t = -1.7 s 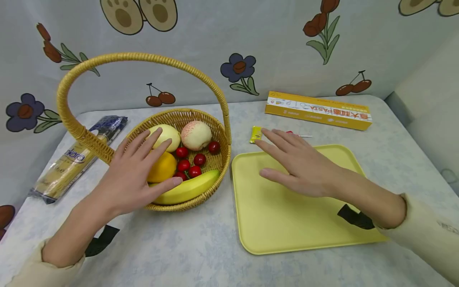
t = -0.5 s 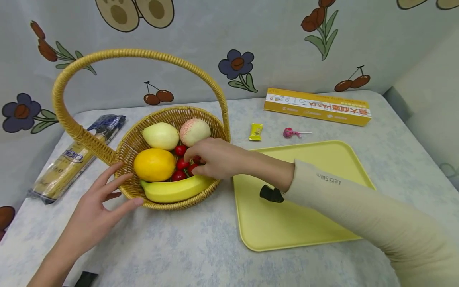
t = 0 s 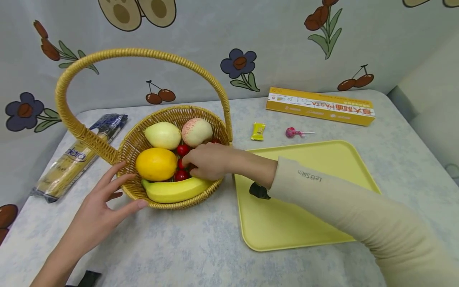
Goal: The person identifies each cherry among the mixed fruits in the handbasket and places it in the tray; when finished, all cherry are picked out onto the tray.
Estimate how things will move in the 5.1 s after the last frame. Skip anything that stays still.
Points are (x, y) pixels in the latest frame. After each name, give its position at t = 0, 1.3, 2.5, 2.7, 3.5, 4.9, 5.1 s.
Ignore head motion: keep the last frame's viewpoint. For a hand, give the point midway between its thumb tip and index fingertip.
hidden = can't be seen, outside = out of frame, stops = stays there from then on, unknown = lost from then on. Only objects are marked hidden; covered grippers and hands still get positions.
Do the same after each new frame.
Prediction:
red cherry: hidden (184, 162) (261, 170) (266, 168) stops
right hand: (191, 173) (177, 166) (258, 173) (263, 172) (263, 169) (193, 164) (192, 163)

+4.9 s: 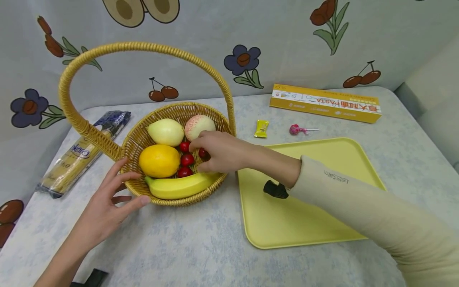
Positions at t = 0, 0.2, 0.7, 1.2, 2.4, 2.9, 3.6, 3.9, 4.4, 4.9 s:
red cherry: (204, 152) (204, 152) (199, 157) (197, 159) (191, 157) (204, 162) (272, 157) (289, 158) (286, 165) (283, 166)
right hand: (196, 161) (195, 160) (194, 165) (195, 166) (187, 160) (199, 167) (270, 162) (289, 161) (284, 166) (283, 168)

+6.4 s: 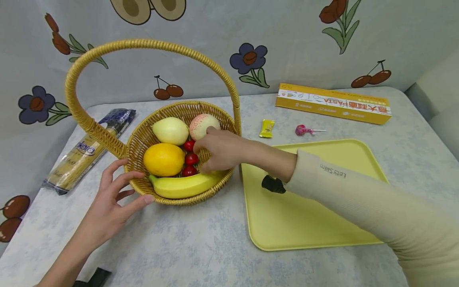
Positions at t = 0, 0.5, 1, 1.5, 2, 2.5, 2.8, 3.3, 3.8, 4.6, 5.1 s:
red cherry: hidden hidden hidden (205, 157) (203, 158) (203, 164) (221, 167) (283, 150) (307, 163) stops
right hand: (199, 163) (197, 159) (202, 165) (206, 161) (203, 162) (200, 167) (217, 174) (280, 157) (306, 167) (303, 167) (281, 171)

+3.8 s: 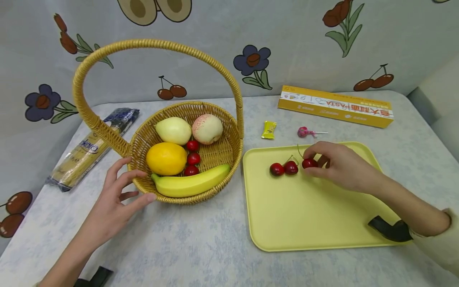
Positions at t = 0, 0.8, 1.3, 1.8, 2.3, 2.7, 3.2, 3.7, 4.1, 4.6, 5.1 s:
red cherry: (191, 171) (191, 171) (191, 171) (191, 171) (191, 171) (191, 171) (192, 169) (193, 166) (192, 162) (199, 163) (236, 162)
right hand: (307, 168) (305, 169) (283, 172) (231, 168) (193, 171) (188, 181) (185, 185) (188, 174) (188, 166) (194, 167) (233, 165)

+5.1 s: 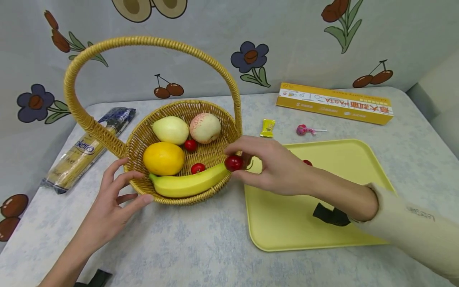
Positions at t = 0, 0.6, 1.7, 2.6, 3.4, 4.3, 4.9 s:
red cherry: (234, 163) (302, 154) (318, 164) (322, 165) stops
right hand: (232, 166) (302, 160) (317, 163) (320, 165) (254, 167) (196, 169) (198, 169)

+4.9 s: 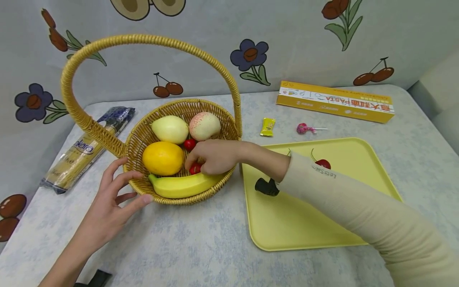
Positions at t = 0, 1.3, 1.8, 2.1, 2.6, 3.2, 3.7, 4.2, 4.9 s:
red cherry: (195, 168) (192, 168) (198, 162) (211, 164) (242, 167) (282, 181) (288, 183) (289, 182) (291, 177)
right hand: (197, 169) (192, 171) (196, 166) (207, 168) (241, 171) (281, 185) (289, 189) (288, 188) (271, 175)

